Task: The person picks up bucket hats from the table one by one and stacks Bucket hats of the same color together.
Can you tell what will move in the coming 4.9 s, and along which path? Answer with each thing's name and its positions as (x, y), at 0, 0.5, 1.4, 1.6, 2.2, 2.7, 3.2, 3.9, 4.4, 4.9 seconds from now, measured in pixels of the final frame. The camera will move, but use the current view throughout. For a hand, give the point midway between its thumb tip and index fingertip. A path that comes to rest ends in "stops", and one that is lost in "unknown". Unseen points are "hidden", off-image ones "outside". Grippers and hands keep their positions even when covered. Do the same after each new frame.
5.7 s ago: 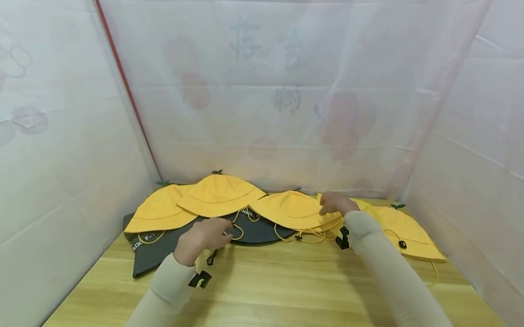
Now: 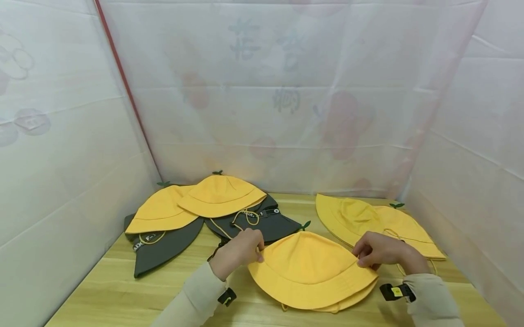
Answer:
yellow bucket hat with green sprout: (311, 268) (311, 269) (316, 269) (316, 270) (310, 270) (308, 270) (309, 272) (311, 272) (310, 279) (310, 279)
left hand: (268, 262) (268, 264) (272, 264) (273, 265) (272, 262) (287, 272) (284, 278) (280, 275) (268, 259) (262, 257)
right hand: (361, 268) (370, 267) (369, 272) (370, 271) (364, 267) (342, 264) (344, 277) (347, 268) (379, 242) (390, 255)

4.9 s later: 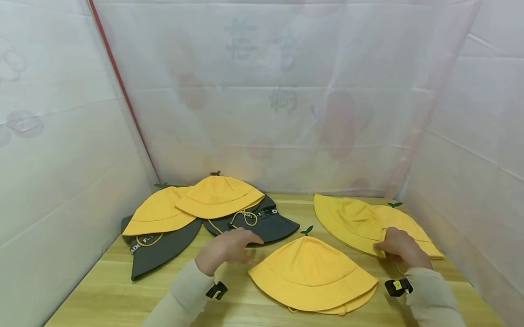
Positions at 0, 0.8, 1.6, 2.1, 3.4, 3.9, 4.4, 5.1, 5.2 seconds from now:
plain lemon-yellow bucket hat: (350, 222) hidden (344, 213) (346, 213) (315, 243) (313, 244) (314, 247) (315, 254) (315, 257)
left hand: (260, 258) (258, 258) (257, 256) (257, 255) (266, 247) (268, 249) (266, 251) stops

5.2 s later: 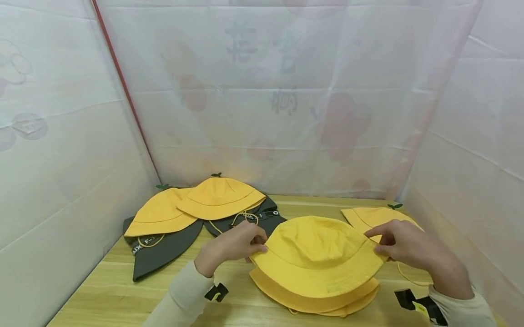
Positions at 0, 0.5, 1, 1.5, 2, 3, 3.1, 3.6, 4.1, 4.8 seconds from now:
plain lemon-yellow bucket hat: (318, 256) (319, 259) (318, 259) (318, 260) (317, 260) (318, 267) stops
left hand: (270, 255) (271, 257) (271, 258) (271, 257) (271, 258) (276, 261) (275, 261) (275, 264) (275, 264) (279, 264)
right hand: (376, 247) (378, 256) (377, 257) (376, 256) (374, 255) (374, 263) (373, 263) (371, 266) (375, 274) unknown

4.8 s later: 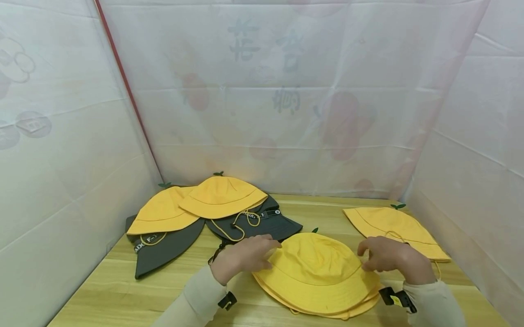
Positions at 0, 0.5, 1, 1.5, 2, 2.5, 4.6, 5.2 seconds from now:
left hand: (281, 264) (281, 273) (280, 273) (280, 273) (281, 275) (282, 274) (275, 260) (276, 259)

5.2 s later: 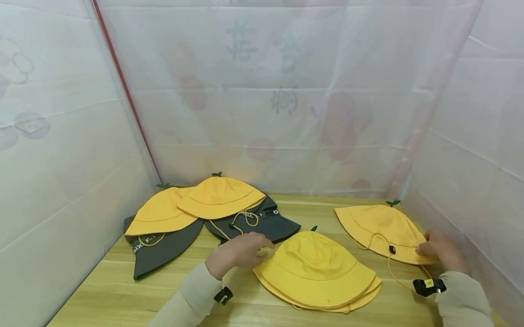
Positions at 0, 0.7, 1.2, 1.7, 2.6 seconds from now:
yellow bucket hat with sprout and cord: hidden (379, 214) (382, 187) (375, 172) hidden

